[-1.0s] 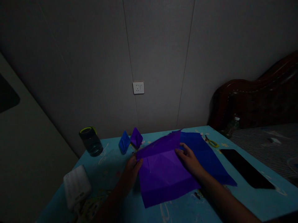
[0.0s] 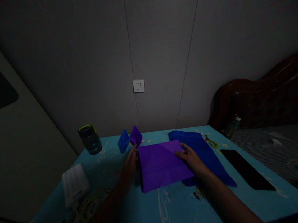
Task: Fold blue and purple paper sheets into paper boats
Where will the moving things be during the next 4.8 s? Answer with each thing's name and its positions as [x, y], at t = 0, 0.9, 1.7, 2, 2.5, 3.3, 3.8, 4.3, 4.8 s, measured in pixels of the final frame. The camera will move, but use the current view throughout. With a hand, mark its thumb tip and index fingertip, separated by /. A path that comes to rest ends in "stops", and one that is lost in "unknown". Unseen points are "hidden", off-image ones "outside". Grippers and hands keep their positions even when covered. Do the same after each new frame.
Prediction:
purple paper sheet / boat: [163, 165] [158, 168] [156, 175] [155, 174] [156, 172] [156, 170] [156, 169] [158, 169] [159, 168]
left hand: [135, 151]/[140, 145] [145, 167]/[154, 158] [155, 190]/[158, 173] [151, 192]/[157, 176] [146, 174]/[152, 164] [149, 168]/[151, 161] [150, 171]/[151, 158] [149, 167]/[149, 165] [151, 164]/[150, 166]
right hand: [175, 151]/[175, 145] [172, 165]/[160, 158] [166, 197]/[157, 177] [166, 181]/[158, 179] [168, 170]/[161, 165] [164, 165]/[163, 163] [167, 169]/[165, 160] [169, 161]/[168, 156] [173, 154]/[171, 150]

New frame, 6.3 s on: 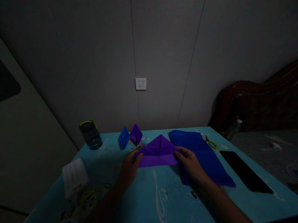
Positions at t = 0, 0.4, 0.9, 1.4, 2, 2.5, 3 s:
purple paper sheet / boat: [159, 153] [163, 159] [163, 157] [158, 154] [157, 150] [156, 146] [156, 146]
left hand: [142, 154]/[143, 156] [138, 157]/[144, 152] [142, 160]/[146, 149] [137, 157]/[141, 149] [138, 155]/[142, 157] [138, 151]/[134, 146] [142, 154]/[142, 149]
right hand: [175, 151]/[171, 150] [176, 152]/[175, 152] [176, 152]/[175, 149] [175, 156]/[172, 150] [178, 153]/[173, 153] [174, 151]/[177, 140] [173, 150]/[171, 145]

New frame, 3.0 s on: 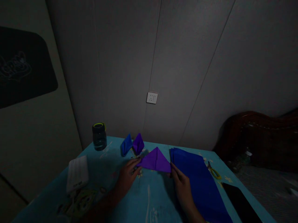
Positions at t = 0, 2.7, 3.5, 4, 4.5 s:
purple paper sheet / boat: [156, 161] [151, 174] [152, 176] [153, 174] [156, 183]
left hand: [141, 166]/[142, 161] [147, 175]/[147, 175] [147, 174]/[148, 176] [147, 174]/[149, 176] [148, 175]/[148, 166]
right hand: [172, 169]/[170, 163] [159, 189]/[156, 175] [159, 188]/[157, 175] [162, 180]/[158, 177] [166, 173]/[166, 172]

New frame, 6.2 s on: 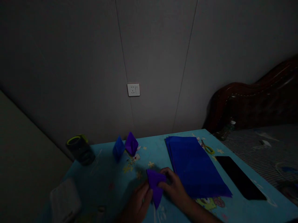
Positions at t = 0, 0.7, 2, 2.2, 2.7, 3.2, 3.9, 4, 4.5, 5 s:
purple paper sheet / boat: [156, 185] [155, 194] [149, 181] [152, 187] [152, 185] [153, 194] [157, 202] [156, 200] [156, 197] [156, 195]
left hand: [151, 194]/[155, 185] [147, 181]/[148, 194] [147, 184]/[141, 168] [150, 188]/[145, 167] [152, 188]/[151, 169] [156, 200]/[153, 189] [155, 200]/[155, 197] [156, 192]/[157, 196] [158, 193]/[159, 192] [151, 188]/[148, 179]
right hand: [158, 184]/[160, 179] [158, 183]/[162, 191] [158, 192]/[149, 182] [157, 197]/[150, 177] [162, 197]/[153, 175] [159, 191]/[155, 189] [155, 189]/[162, 199] [155, 185]/[161, 197] [155, 186]/[155, 192] [159, 182]/[160, 184]

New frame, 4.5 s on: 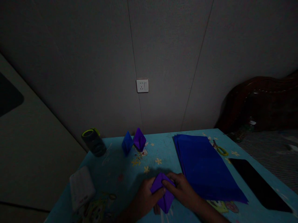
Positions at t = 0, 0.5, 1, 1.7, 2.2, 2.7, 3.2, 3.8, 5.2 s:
purple paper sheet / boat: [163, 192] [164, 190] [162, 172] [170, 182] [163, 182] [162, 183] [162, 188] [157, 179] [151, 170]
left hand: [165, 188]/[166, 188] [158, 183]/[156, 174] [149, 175]/[152, 172] [167, 198]/[165, 184] [164, 190]/[161, 183] [164, 195]/[165, 194] [164, 199]/[163, 199] [160, 186]/[163, 187] unknown
right hand: [163, 181]/[163, 187] [167, 178]/[168, 180] [181, 163]/[178, 163] [170, 170]/[169, 162] [165, 180]/[164, 184] [168, 175]/[166, 186] [171, 171]/[170, 182] [170, 167]/[166, 162] [151, 217]/[153, 193]

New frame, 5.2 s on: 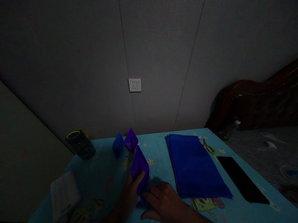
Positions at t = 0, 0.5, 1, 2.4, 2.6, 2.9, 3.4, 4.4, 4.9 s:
purple paper sheet / boat: [140, 172] [151, 150] [141, 142] stops
blue paper sheet: [193, 164] [193, 164] [193, 164] [196, 165] [195, 167] [186, 190] [163, 188] [155, 180] [156, 190]
right hand: [140, 221]/[143, 196] [157, 167]/[155, 168] [146, 153]/[147, 154] [188, 200]/[184, 186] [190, 197]/[184, 190] outside/[167, 210] unknown

